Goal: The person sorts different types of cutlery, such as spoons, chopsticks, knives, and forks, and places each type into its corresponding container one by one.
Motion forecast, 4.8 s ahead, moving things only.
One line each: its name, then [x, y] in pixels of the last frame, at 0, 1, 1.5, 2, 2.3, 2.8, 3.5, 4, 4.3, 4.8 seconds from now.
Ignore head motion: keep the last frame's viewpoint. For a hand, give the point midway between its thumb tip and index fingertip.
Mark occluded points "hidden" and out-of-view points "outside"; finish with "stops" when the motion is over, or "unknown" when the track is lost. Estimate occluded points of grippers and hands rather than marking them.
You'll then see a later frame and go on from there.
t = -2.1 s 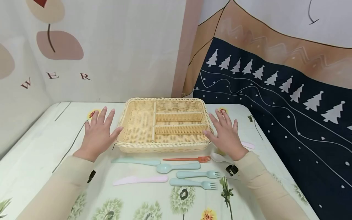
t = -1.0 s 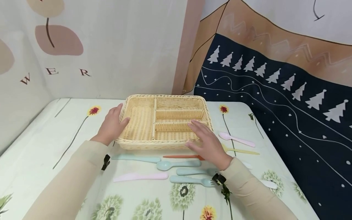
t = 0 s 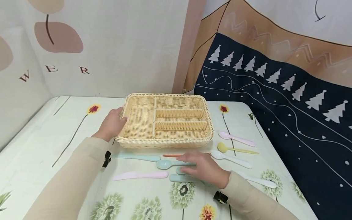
light blue plastic fork: [191, 179] [191, 180] [191, 179] [189, 175] [191, 159] [190, 137] [184, 126] [182, 127] [181, 130] [181, 135]
right hand: [173, 165] [179, 181] [179, 181] [178, 174] [180, 159] [179, 138] [173, 126] [171, 128] [170, 131] [170, 136]

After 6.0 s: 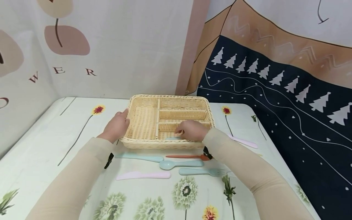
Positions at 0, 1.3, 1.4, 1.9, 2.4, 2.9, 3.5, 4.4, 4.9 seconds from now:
light blue plastic fork: [201, 172] [201, 172] [201, 172] [201, 172] [201, 172] [201, 172] [201, 172] [199, 167] [196, 154]
right hand: [173, 136] [180, 133] [182, 135] [187, 147] [190, 164] [193, 174] [194, 174] [192, 168] [189, 155]

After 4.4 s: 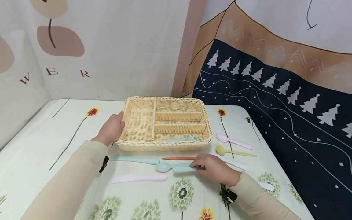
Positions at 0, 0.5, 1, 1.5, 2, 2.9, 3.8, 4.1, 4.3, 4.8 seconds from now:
light blue plastic fork: [195, 169] [193, 155] [191, 141] [187, 133] [183, 128] [180, 129] [178, 136] stops
right hand: [188, 170] [186, 156] [183, 142] [180, 133] [176, 129] [173, 130] [172, 137] stops

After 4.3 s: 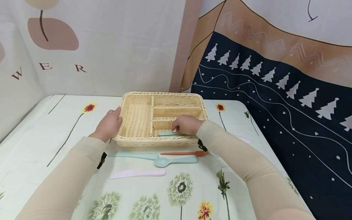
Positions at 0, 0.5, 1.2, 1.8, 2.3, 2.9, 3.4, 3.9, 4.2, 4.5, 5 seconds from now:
right hand: [171, 132] [169, 131] [170, 130] [170, 132] [173, 140] [171, 150] [171, 157] [171, 158] [171, 159] stops

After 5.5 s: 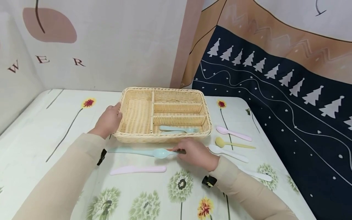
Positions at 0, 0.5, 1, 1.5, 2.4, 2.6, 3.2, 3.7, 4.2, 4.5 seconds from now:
light blue plastic spoon: [175, 153] [176, 145] [178, 132] [180, 118] [183, 103] [183, 100] [183, 95] [183, 97] [181, 100] [178, 103]
right hand: [170, 153] [170, 145] [173, 133] [174, 120] [178, 104] [178, 101] [177, 95] [177, 98] [177, 100] [179, 101]

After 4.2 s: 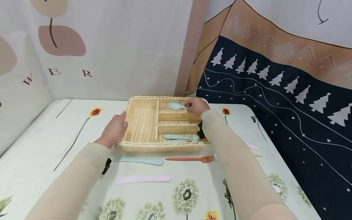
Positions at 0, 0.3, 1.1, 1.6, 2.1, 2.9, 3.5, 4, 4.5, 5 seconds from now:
right hand: [181, 108] [183, 108] [183, 108] [182, 105] [181, 106] [180, 119] [183, 132] [183, 143] [183, 153] [183, 159]

